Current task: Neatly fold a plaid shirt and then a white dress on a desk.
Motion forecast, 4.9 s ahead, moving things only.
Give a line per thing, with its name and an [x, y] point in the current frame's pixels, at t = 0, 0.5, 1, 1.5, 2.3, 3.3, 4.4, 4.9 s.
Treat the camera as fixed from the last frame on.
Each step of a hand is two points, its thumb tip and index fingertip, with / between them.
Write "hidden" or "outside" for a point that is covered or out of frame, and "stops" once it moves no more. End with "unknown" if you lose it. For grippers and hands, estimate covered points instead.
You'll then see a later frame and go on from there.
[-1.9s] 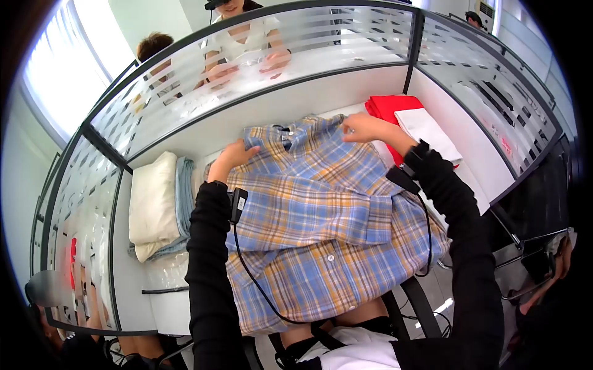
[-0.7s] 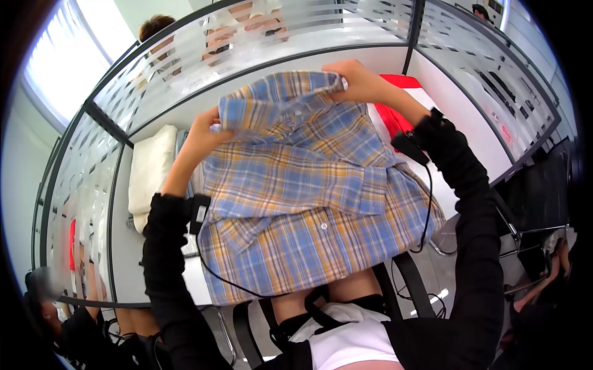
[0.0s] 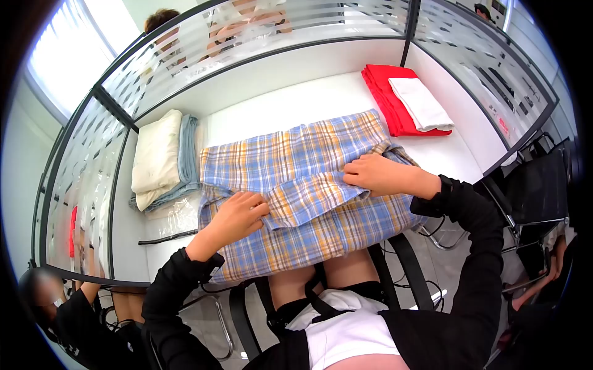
blue and yellow plaid shirt: [306, 199] [302, 195] [313, 182] [313, 182] [313, 173] [311, 171] [314, 178] [314, 179]
left hand: [257, 220]/[263, 213] [254, 210]/[254, 176] [247, 149]/[249, 133] [247, 134]/[248, 127] [241, 77]/[231, 94] [234, 70]/[235, 82] [208, 127]/[215, 112] [224, 126]/[231, 118]
right hand: [367, 190]/[350, 180] [367, 174]/[332, 158] [336, 126]/[315, 113] [320, 106]/[334, 106] [310, 64]/[321, 69] [310, 60]/[314, 60] [359, 98]/[338, 80] [338, 96]/[334, 93]

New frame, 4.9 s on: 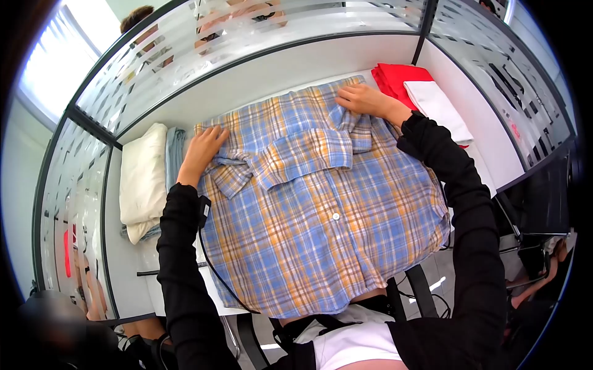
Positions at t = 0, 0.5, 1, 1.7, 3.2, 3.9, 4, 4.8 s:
blue and yellow plaid shirt: [320, 199] [313, 189] [319, 227] [328, 228] [329, 222] [327, 214] stops
left hand: [215, 140]/[223, 131] [179, 102]/[187, 93] [159, 207]/[163, 195] [216, 268]/[217, 238] [310, 298]/[321, 285] [229, 286]/[214, 266] [232, 276]/[212, 255] [251, 272]/[242, 254]
right hand: [347, 103]/[343, 99] [348, 47]/[341, 43] [430, 115]/[423, 105] [428, 188]/[415, 171] [414, 257]/[387, 266] [431, 226]/[426, 207] [420, 225]/[416, 202] [429, 220]/[428, 209]

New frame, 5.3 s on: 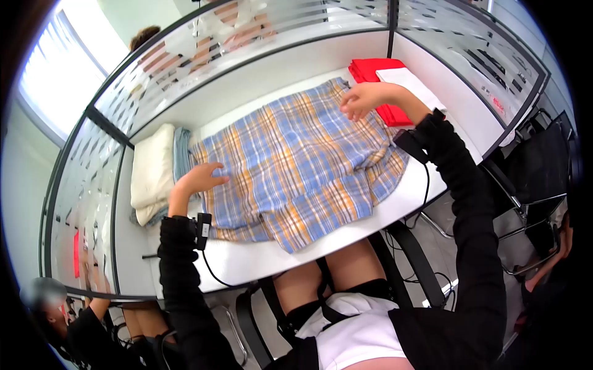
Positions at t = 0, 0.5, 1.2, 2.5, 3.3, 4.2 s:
blue and yellow plaid shirt: [298, 165] [292, 164] [291, 169] [281, 170] [277, 168] [279, 164]
left hand: [227, 179]/[221, 166] [213, 158]/[215, 150] [212, 161]/[207, 151] [217, 183]/[200, 160] [205, 168]/[206, 157] [273, 234]/[271, 216]
right hand: [344, 111]/[344, 112] [345, 78]/[339, 79] [346, 81]/[341, 80] [275, 148]/[263, 140] [313, 152]/[304, 143] [323, 122]/[294, 106]

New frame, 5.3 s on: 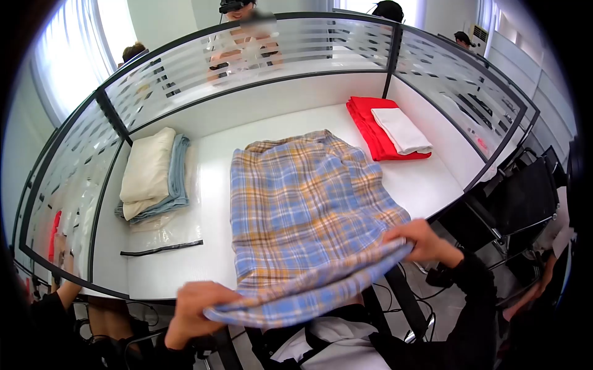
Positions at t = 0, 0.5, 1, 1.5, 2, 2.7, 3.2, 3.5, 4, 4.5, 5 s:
blue and yellow plaid shirt: [310, 227] [297, 172] [294, 182] [294, 185] [293, 188] [294, 190] [296, 190] [295, 190] [294, 191] [296, 192] [300, 194]
left hand: [236, 308]/[238, 294] [228, 136]/[226, 145] [229, 155]/[233, 160] [231, 165]/[232, 160] [227, 156]/[233, 156] [228, 157]/[232, 155] [228, 158]/[232, 156] [227, 158]/[232, 157] [228, 158]/[232, 157] [227, 158]/[231, 158] [226, 159]/[228, 159]
right hand: [390, 256]/[382, 239] [333, 126]/[335, 124] [335, 148]/[335, 148] stops

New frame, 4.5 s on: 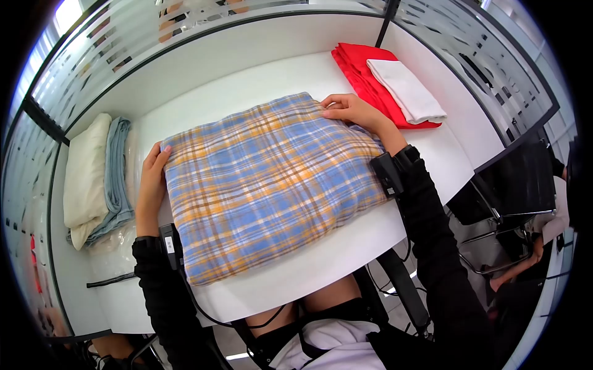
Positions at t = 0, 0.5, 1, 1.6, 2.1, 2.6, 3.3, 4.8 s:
blue and yellow plaid shirt: [271, 185] [276, 187] [273, 187] [267, 186] [272, 187] [256, 202] [276, 258] [249, 177]
left hand: [168, 147]/[175, 144] [167, 148]/[172, 145] [170, 148]/[172, 133] [170, 149]/[182, 145] [176, 160]/[180, 146] [234, 236]/[216, 211] [223, 321]/[240, 314] [218, 194]/[202, 157]
right hand: [323, 115]/[321, 111] [323, 115]/[321, 109] [323, 115]/[320, 109] [302, 160]/[291, 123] [293, 195]/[277, 162] [314, 212]/[288, 187] [358, 272]/[346, 267] [293, 156]/[290, 112]

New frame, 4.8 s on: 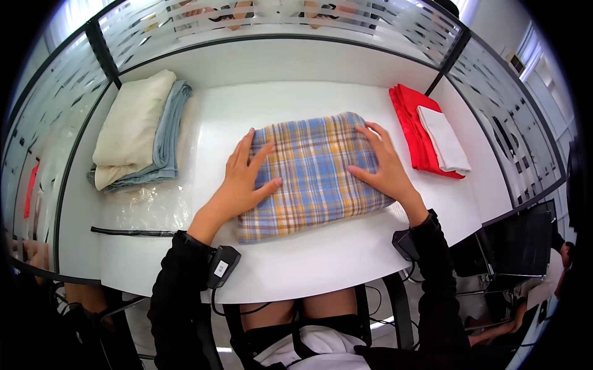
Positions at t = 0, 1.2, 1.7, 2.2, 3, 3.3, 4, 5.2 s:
blue and yellow plaid shirt: [311, 176] [339, 183] [331, 173] [332, 160] [332, 165] [332, 166] [341, 171] [328, 174]
left hand: [278, 182]/[274, 145] [284, 184]/[290, 141] [264, 175]/[275, 145] [276, 187]/[289, 151] [273, 201]/[306, 179] [271, 198]/[294, 178] [293, 194]/[280, 192] [291, 156]/[284, 134]
right hand: [352, 170]/[359, 133] [364, 195]/[349, 158] [357, 206]/[356, 167] [388, 170]/[379, 148] [378, 191]/[361, 177] [373, 197]/[366, 169] [383, 191]/[384, 183] [364, 181]/[365, 153]

